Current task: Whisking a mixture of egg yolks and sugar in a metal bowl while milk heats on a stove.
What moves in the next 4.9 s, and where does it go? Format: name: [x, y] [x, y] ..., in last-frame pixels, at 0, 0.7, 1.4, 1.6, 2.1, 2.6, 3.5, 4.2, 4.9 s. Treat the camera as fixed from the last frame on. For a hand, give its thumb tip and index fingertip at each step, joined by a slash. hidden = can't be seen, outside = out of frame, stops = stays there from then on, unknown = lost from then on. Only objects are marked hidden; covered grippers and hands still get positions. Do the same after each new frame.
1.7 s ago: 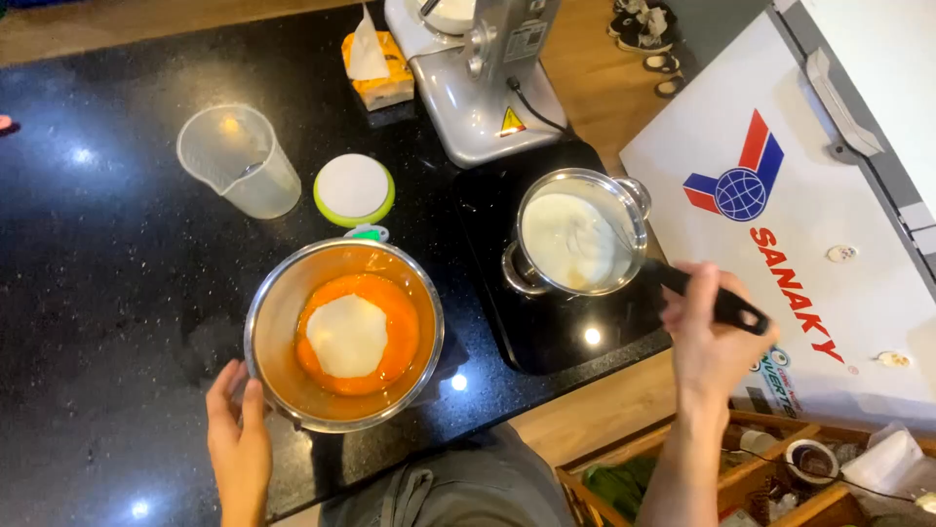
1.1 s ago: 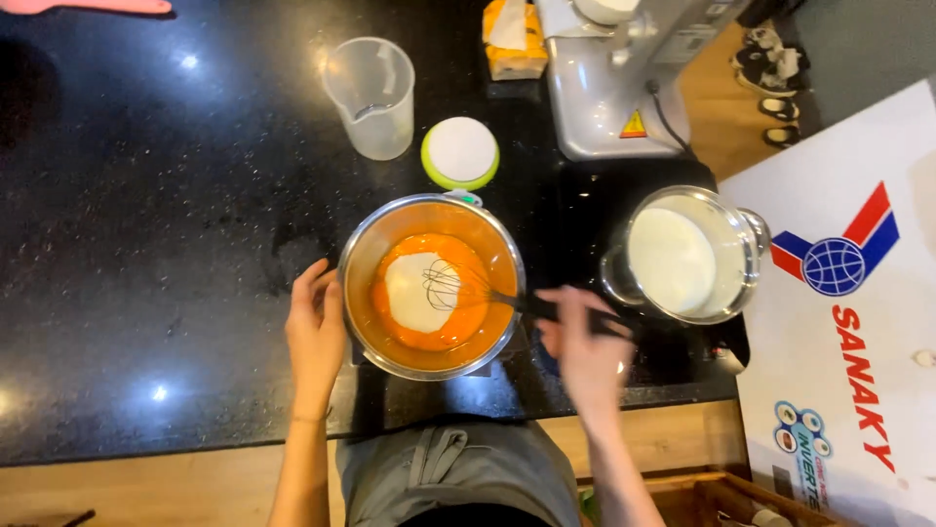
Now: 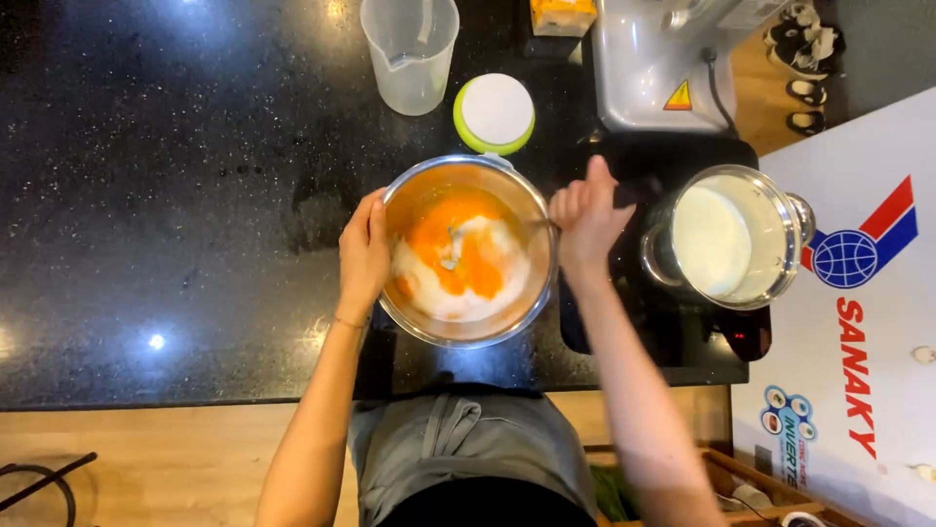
black-handled wire whisk: [547, 222] [521, 252] [517, 251] [521, 233] [549, 219] [547, 235] [469, 295] [513, 250] [428, 206]
right hand: [581, 166]/[579, 210] [528, 182]/[537, 225] [544, 179]/[556, 224] [595, 171]/[574, 213] [598, 168]/[585, 218] [562, 179]/[564, 217] [435, 298]/[466, 335] [588, 183]/[569, 230] [442, 144]/[443, 187]

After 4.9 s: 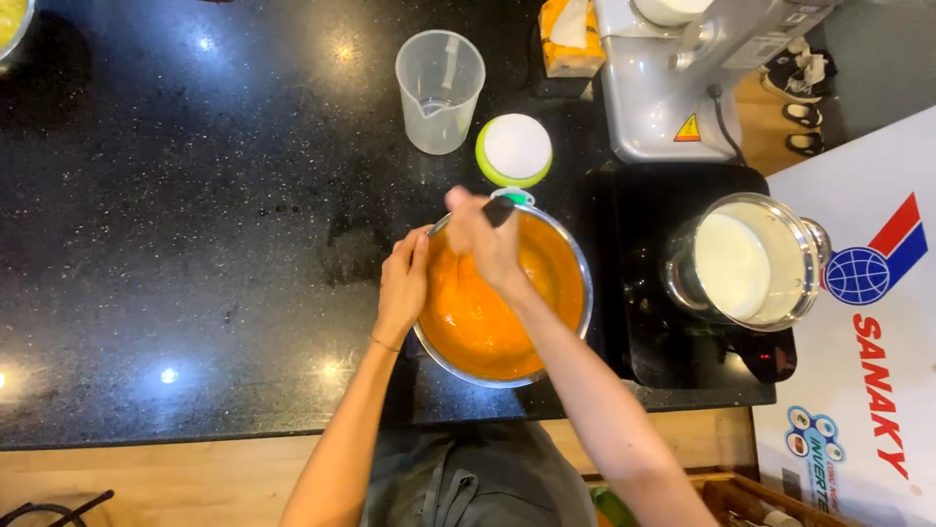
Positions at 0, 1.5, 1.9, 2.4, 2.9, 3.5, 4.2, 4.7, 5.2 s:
black-handled wire whisk: [467, 244] [539, 320] [525, 357] [534, 375] [543, 377] [541, 346] [536, 317] [493, 330] [424, 337]
metal bowl of egg yolks and sugar: [500, 294] [496, 297] [487, 299] [489, 303] [494, 311] [487, 307] [480, 314] stops
left hand: [422, 236]/[431, 228] [431, 233]/[439, 222] [428, 235]/[438, 224] [429, 238]/[437, 230] [429, 242]/[437, 232] [428, 237]/[437, 229] [420, 231]/[430, 217] outside/[456, 480] [387, 362]/[378, 342]
right hand: [481, 189]/[480, 226] [560, 345]/[575, 319] [554, 405]/[555, 397] [550, 396]/[559, 385] [557, 395]/[563, 386] [558, 370]/[544, 342] [555, 339]/[561, 338] [518, 366]/[518, 334] [399, 404]/[414, 363]

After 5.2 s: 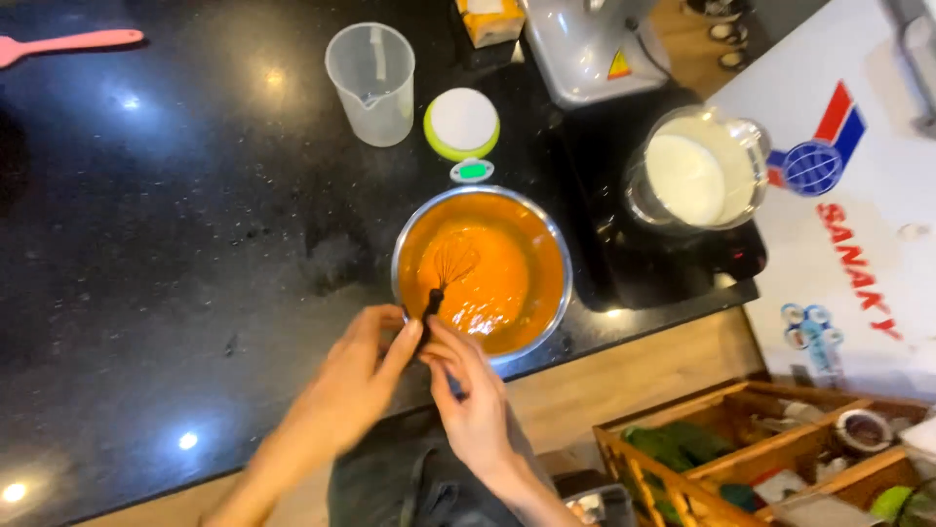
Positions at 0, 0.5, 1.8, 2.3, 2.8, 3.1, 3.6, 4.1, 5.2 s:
black-handled wire whisk: [436, 299] [459, 303] [425, 310] [405, 270] [418, 241] [432, 241] [443, 285] [431, 240] [417, 264]
left hand: [410, 328]/[396, 317] [418, 316]/[441, 288] [391, 290]/[395, 285] [389, 267]/[377, 258] [392, 261]/[394, 253] [406, 268]/[420, 265] [409, 259]/[412, 257] [432, 254]/[416, 235] [410, 240]/[396, 235]
right hand: [431, 365]/[434, 325] [589, 291]/[596, 268] [562, 300]/[574, 277] [557, 301]/[570, 279] [557, 299]/[572, 277] [560, 297]/[574, 275] stops

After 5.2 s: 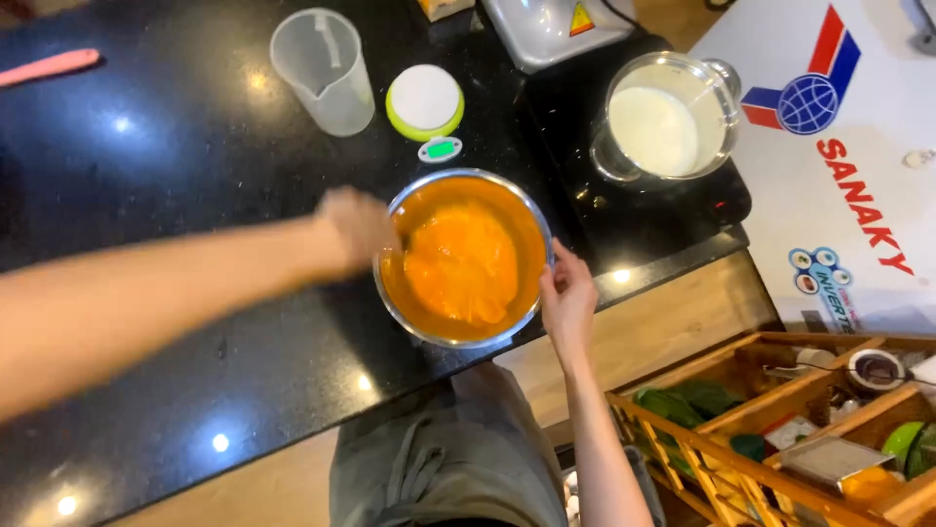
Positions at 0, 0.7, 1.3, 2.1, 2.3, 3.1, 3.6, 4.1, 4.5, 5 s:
black-handled wire whisk: [398, 244] [486, 264] [547, 245] [532, 290] [530, 301] [507, 225] [487, 227] [496, 205] [508, 215] [505, 200]
metal bowl of egg yolks and sugar: [464, 258] [472, 240] [483, 236] [477, 252] [483, 253] [450, 212] [435, 215] [433, 228] [433, 222] [439, 221]
left hand: [388, 221]/[374, 217] [514, 317]/[498, 298] [407, 284]/[395, 256] [390, 256]/[386, 237] [403, 235]/[406, 226] [360, 208]/[359, 194] [397, 274]/[386, 262] [388, 288]/[370, 268] [385, 287]/[367, 264] [394, 290]/[373, 266]
right hand: [550, 269]/[558, 242] [506, 278]/[495, 284] [587, 251]/[569, 244] [571, 297]/[545, 287] [559, 308]/[546, 298] [520, 238]/[526, 221] [506, 239]/[505, 222] [537, 222]/[512, 202] [533, 224]/[529, 223] [524, 209]/[528, 204]

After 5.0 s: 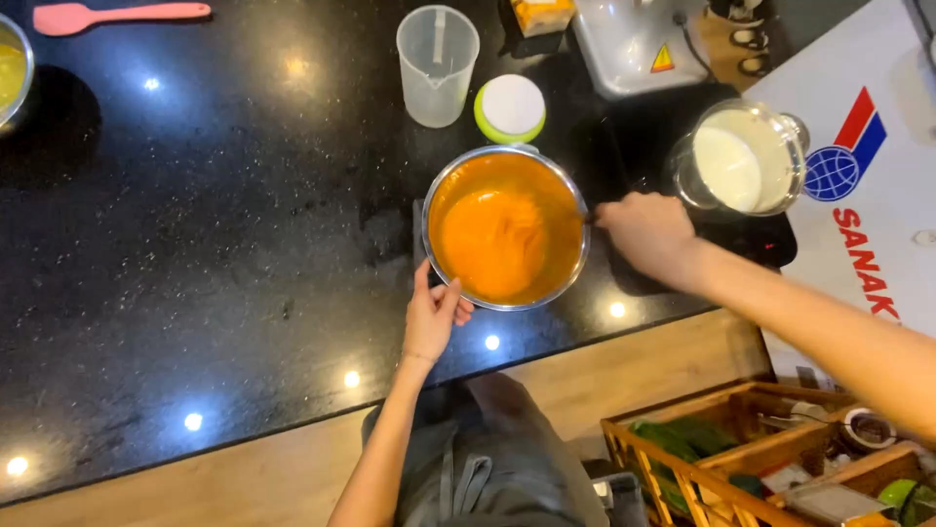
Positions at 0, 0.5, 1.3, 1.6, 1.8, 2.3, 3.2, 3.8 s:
black-handled wire whisk: [584, 217] [564, 219] [567, 248] [581, 202] [581, 211] [571, 192] [549, 199] [544, 222]
left hand: [456, 284]/[435, 258] [452, 282]/[426, 250] [439, 259]/[423, 222] [442, 260]/[424, 224] [442, 262]/[423, 223] [440, 261]/[424, 223] [430, 219]/[405, 179] [422, 186]/[425, 181]
right hand: [602, 228]/[603, 224] [584, 224]/[565, 217] [588, 248]/[570, 242] [606, 195]/[611, 196] [603, 214]/[601, 210] [588, 188]/[578, 194] [581, 204]/[581, 198] [595, 147]/[592, 182]

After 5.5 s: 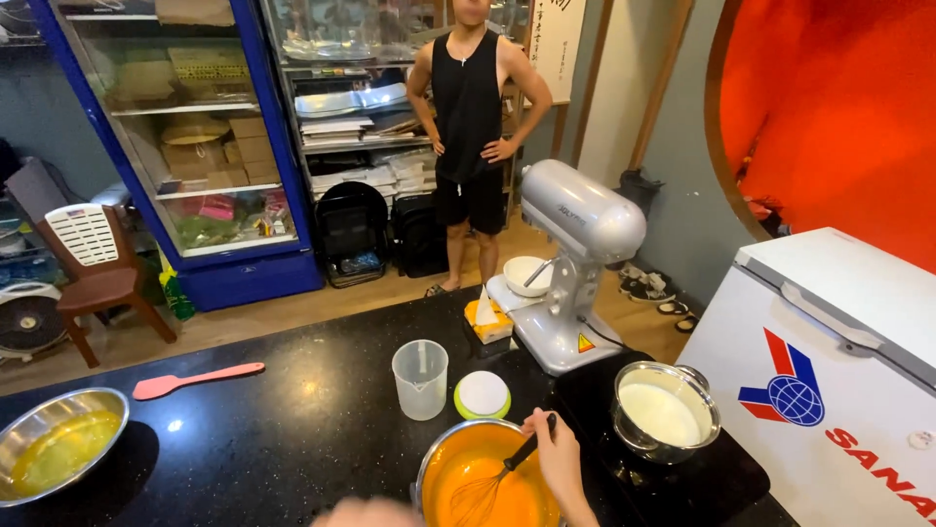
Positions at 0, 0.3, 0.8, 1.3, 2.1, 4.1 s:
black-handled wire whisk: [510, 464] [479, 463] [424, 461] [439, 466] [433, 468] [460, 479]
metal bowl of egg yolks and sugar: [488, 485] [488, 485] [488, 485] [488, 485] [488, 485] [495, 505]
left hand: [417, 483]/[417, 466] [487, 452]/[473, 417] [429, 390]/[442, 415] [447, 400]/[456, 429] [435, 404]/[442, 434] [454, 408]/[453, 436]
right hand: [537, 411]/[528, 428] [492, 454]/[494, 440] [572, 512]/outside [606, 483]/[582, 444] outside [558, 480]/[552, 483]

